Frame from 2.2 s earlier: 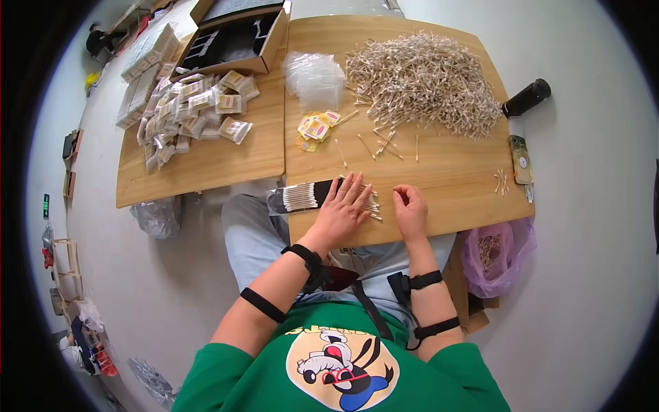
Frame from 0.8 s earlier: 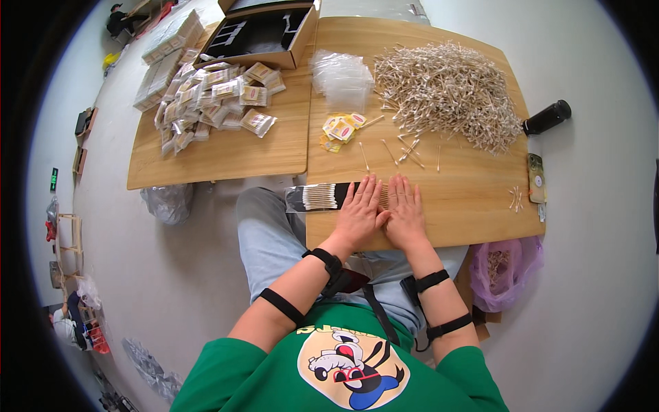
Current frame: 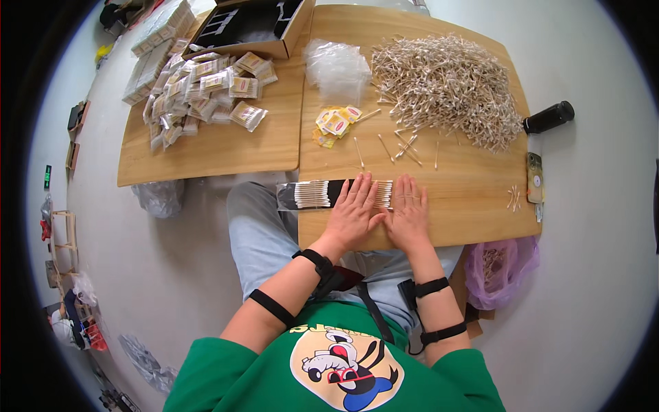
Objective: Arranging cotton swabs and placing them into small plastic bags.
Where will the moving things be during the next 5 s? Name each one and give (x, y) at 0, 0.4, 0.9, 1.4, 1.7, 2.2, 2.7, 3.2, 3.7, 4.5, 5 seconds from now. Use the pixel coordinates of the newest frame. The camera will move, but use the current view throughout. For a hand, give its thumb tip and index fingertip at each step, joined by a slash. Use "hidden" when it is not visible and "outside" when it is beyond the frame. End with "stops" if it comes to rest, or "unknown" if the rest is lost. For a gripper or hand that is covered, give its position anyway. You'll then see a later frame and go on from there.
right hand: (380, 207)/(399, 178) (374, 208)/(397, 176) (401, 209)/(395, 200) (400, 209)/(393, 205) (401, 210)/(394, 203) (400, 208)/(393, 199) (399, 206)/(392, 194) (396, 201)/(393, 187) (393, 197)/(392, 185) (381, 209)/(386, 181) (377, 205)/(382, 178)

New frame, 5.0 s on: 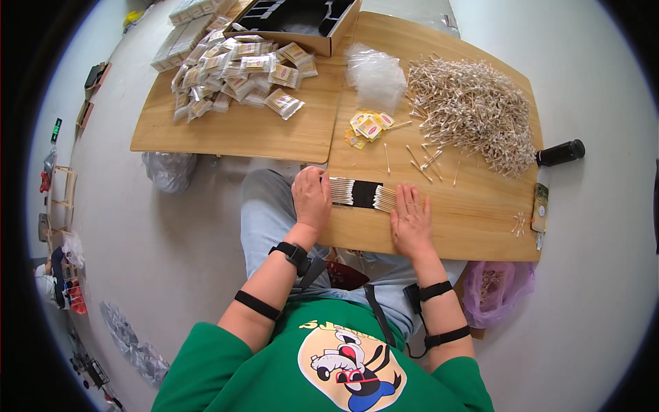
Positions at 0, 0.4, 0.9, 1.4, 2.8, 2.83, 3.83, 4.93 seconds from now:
row of cotton swabs: (387, 199) (371, 196) (351, 193) (353, 192) (338, 191) stops
left hand: (328, 177)/(322, 172) (326, 173)/(321, 177) (327, 174)/(324, 174) (321, 167)/(318, 185) (309, 187)/(316, 199) (309, 190)/(315, 201) (318, 191)/(319, 201) (320, 184)/(311, 173)

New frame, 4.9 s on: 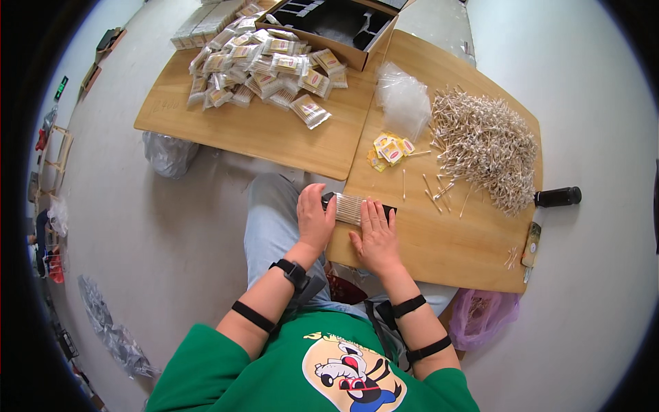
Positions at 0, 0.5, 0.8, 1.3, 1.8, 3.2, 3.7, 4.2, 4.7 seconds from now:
yellow paper label: hidden (397, 149) (396, 149) (384, 199) (364, 211) (355, 209) (350, 208) stops
cotton swab: (404, 184) (404, 184) (404, 184) (404, 184) (404, 184) (404, 184) (404, 184) (418, 193) (421, 224)
left hand: (335, 198)/(327, 185) (364, 224)/(361, 192) (364, 226)/(360, 194) (354, 222)/(353, 193) unknown
right hand: (354, 230)/(368, 201) (392, 157)/(403, 149) (391, 159)/(403, 154) (388, 197)/(393, 193) (370, 210)/(372, 207) (358, 204)/(363, 203) (411, 194)/(423, 189) (429, 205)/(436, 200) (429, 203)/(430, 201)

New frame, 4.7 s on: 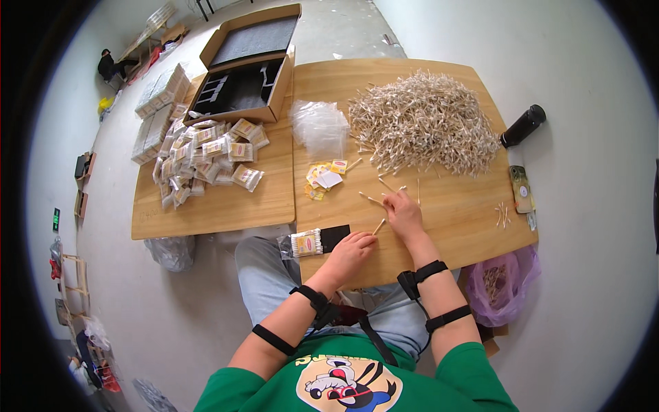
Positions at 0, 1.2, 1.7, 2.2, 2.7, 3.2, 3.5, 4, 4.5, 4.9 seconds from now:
cotton swab: (379, 228) (383, 242) stops
cotton swab: (372, 199) (387, 234) (387, 238) (387, 238) (387, 238) (387, 238) (387, 238) hidden hidden hidden
cotton swab: (387, 185) (387, 185) (387, 185) (383, 211) (386, 224) (386, 224) (385, 223) hidden hidden hidden
cotton swab: (390, 193) (390, 193) (390, 193) (389, 202) (388, 210) (389, 217) (386, 221) hidden hidden hidden
cotton swab: (418, 191) (418, 191) (418, 191) (418, 191) (418, 191) (418, 191) (418, 191) (420, 191) (386, 231) hidden
left hand: (367, 254)/(372, 245) (374, 244)/(375, 228) (377, 250)/(377, 232) (377, 249)/(377, 233) (370, 241)/(368, 224) (371, 249)/(376, 239) (370, 246)/(373, 233) (379, 245)/(376, 223) (378, 247)/(376, 225) (380, 248)/(377, 229)
right hand: (386, 205)/(386, 202) (401, 230)/(400, 223) (396, 230)/(399, 225) (392, 211)/(396, 208) (395, 213)/(394, 210) (401, 210)/(397, 207) (399, 217)/(396, 215) (414, 204)/(418, 202) (392, 209)/(393, 200) (395, 199)/(396, 185)

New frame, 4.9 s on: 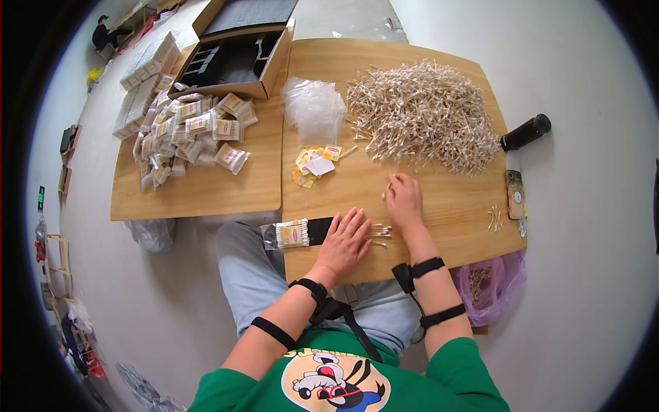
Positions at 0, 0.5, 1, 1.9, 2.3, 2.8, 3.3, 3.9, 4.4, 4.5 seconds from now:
small bunch of cotton swabs: (391, 182) (401, 188) (398, 184) (401, 191) (389, 192) (373, 221) (373, 222) (367, 220) stops
left hand: (369, 242)/(367, 221) (370, 240)/(367, 219) (369, 238)/(368, 216) (368, 239)/(365, 216) (367, 239)/(363, 215) (367, 236)/(363, 211) (372, 238)/(363, 205) (368, 238)/(360, 210) stops
right hand: (388, 191)/(390, 176) (411, 202)/(414, 197) (395, 196)/(400, 194) (393, 210)/(399, 207) (387, 214)/(392, 209) (380, 213)/(380, 209) (384, 242)/(397, 213) (367, 237)/(378, 207) (367, 235)/(375, 208) (369, 228)/(375, 201)

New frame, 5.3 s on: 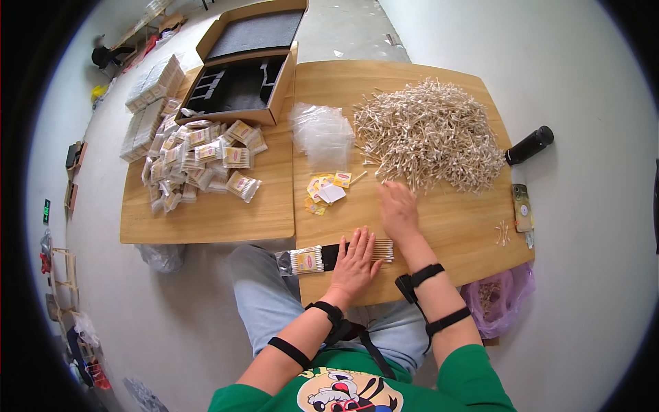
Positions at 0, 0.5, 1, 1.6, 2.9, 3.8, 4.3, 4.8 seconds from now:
cotton swab: (385, 184) (368, 211) (382, 235) (382, 235) hidden hidden hidden hidden
cotton swab: hidden hidden (415, 198) (386, 219) (380, 239) hidden hidden hidden
cotton swab: hidden hidden hidden hidden (409, 198) (387, 217) (380, 233) (380, 234)
right hand: (384, 201)/(384, 183) (381, 212)/(381, 211) (409, 213)/(414, 204) (399, 224)/(400, 221) (406, 210)/(410, 207) (392, 223)/(390, 220) (387, 259)/(404, 233) unknown

